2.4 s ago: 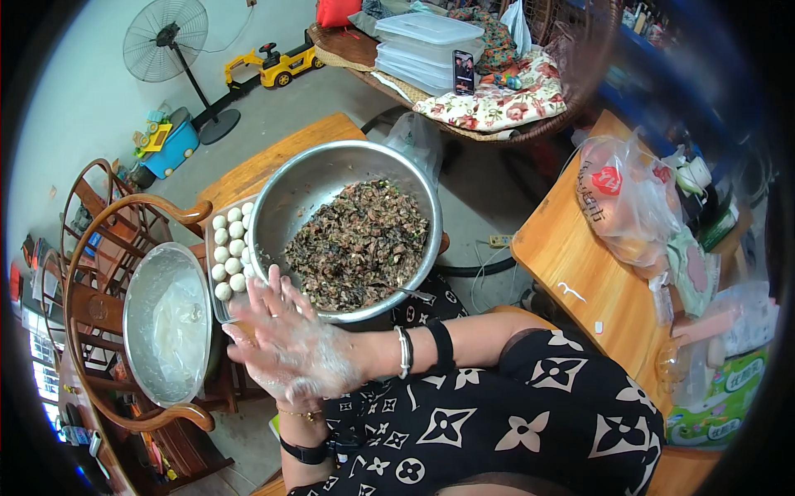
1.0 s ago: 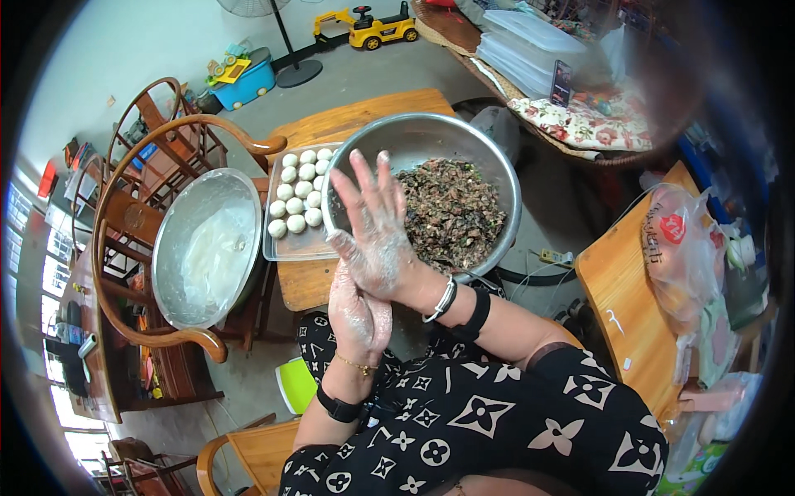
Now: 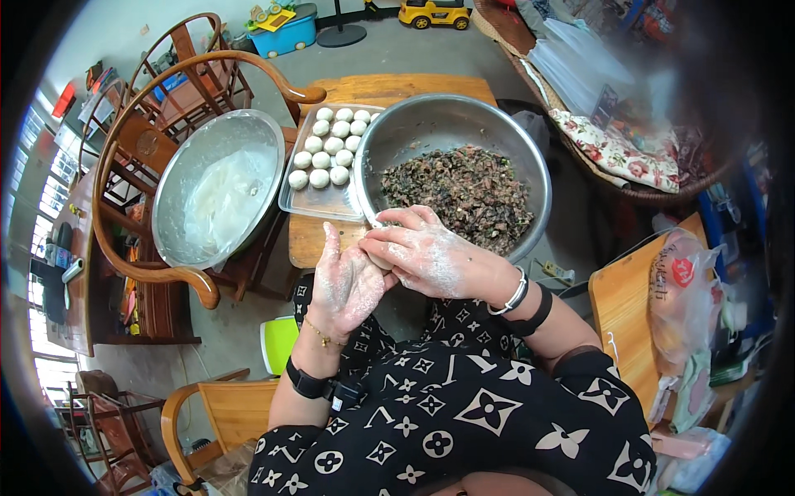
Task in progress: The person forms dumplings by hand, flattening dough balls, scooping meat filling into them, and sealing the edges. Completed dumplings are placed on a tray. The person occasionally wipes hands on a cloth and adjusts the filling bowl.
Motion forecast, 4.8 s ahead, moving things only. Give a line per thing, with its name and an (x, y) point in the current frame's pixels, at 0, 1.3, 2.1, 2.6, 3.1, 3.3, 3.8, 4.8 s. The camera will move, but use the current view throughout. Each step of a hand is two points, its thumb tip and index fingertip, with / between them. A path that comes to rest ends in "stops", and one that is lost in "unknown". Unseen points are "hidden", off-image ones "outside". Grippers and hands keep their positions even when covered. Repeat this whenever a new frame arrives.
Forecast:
white dough piece: hidden (379, 242) (378, 239) (379, 238) (377, 236) (358, 240) (363, 243) (364, 245)
left hand: (327, 221)/(397, 222) (367, 242)/(367, 211) (362, 237)/(360, 212) (364, 235)/(360, 208) (358, 234)/(364, 208) (355, 236)/(345, 210) (354, 236)/(348, 208) (351, 235)/(354, 211)
right hand: (393, 278)/(368, 246) (391, 253)/(376, 225) (389, 252)/(372, 224) (389, 244)/(373, 216) (386, 241)/(373, 216) (375, 243)/(364, 214) (373, 246)/(367, 217) (376, 246)/(370, 217)

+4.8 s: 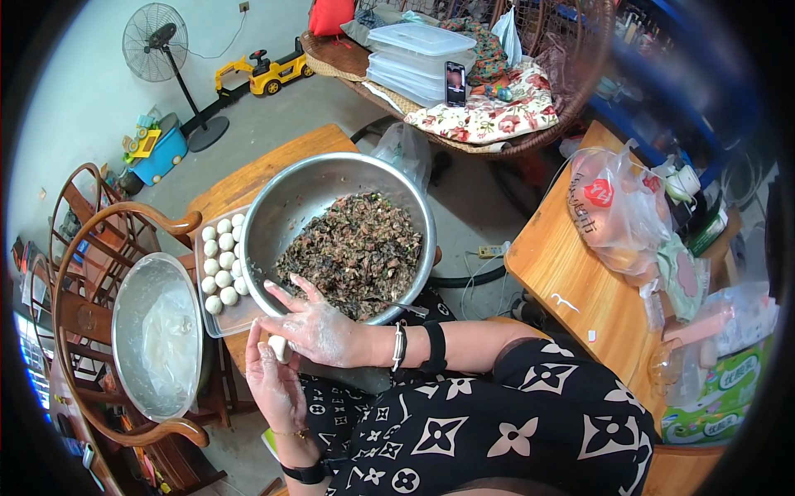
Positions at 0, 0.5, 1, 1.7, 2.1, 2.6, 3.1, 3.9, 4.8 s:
left hand: (263, 345)/(258, 321) (264, 344)/(258, 322) (277, 347)/(257, 325) (270, 347)/(254, 332) (265, 349)/(252, 333) (267, 347)/(252, 334) stops

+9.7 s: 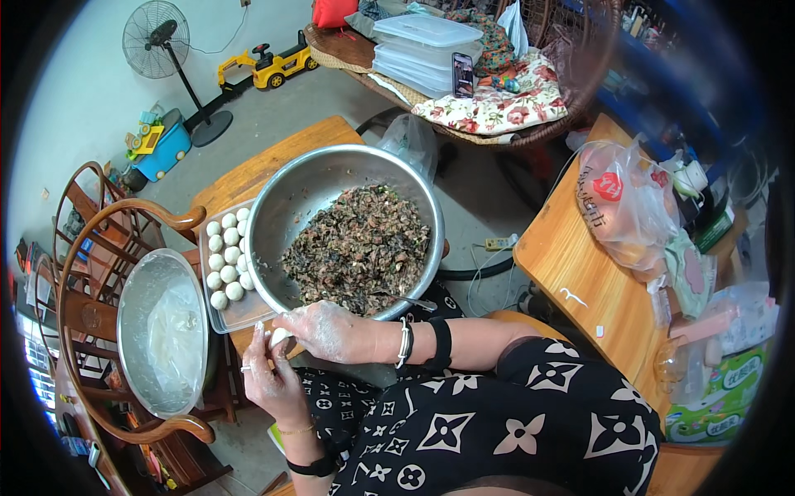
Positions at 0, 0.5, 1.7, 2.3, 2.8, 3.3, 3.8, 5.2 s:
white dough piece: (281, 337) (282, 335) (293, 337) (296, 334) (298, 349) (306, 352) (321, 340) (312, 340)
metal spoon: (416, 300) (416, 300) hidden hidden hidden (398, 287) (387, 288) (376, 298)
left hand: (272, 346)/(264, 333) (273, 347)/(263, 333) (285, 335)/(268, 322) (286, 332)/(271, 312) (299, 343)/(295, 326) (310, 347)/(302, 327) (324, 334)/(318, 317) (311, 337)/(308, 318)
right hand: (294, 337)/(278, 321) (291, 337)/(276, 323) (297, 331)/(292, 331) (297, 327)/(297, 333) (386, 323)/(393, 295) (424, 287)/(413, 280) (417, 289)/(407, 284) (389, 290)/(387, 293)

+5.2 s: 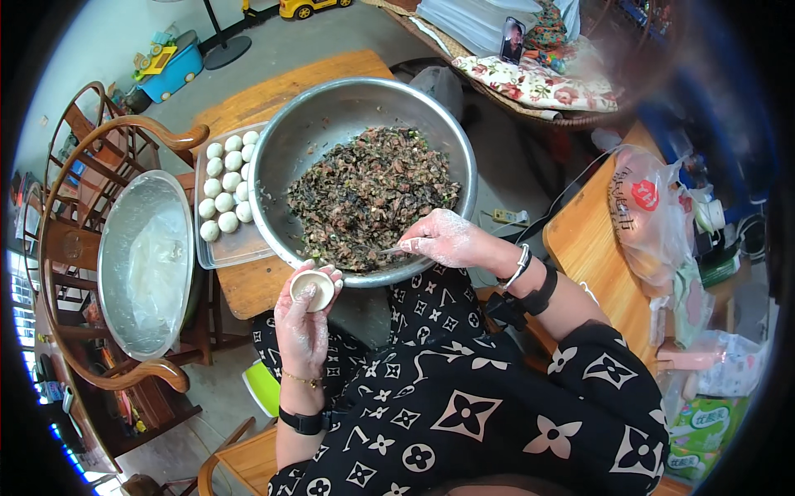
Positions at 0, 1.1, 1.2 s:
white dough piece: (312, 290) (325, 263) (325, 263)
metal spoon: (389, 252) (353, 244) (353, 243)
left hand: (311, 287)/(310, 263) (321, 259)/(324, 236) (319, 259)/(322, 235)
right hand: (407, 245)/(402, 248) (401, 260)/(389, 247) (401, 260)/(389, 246)

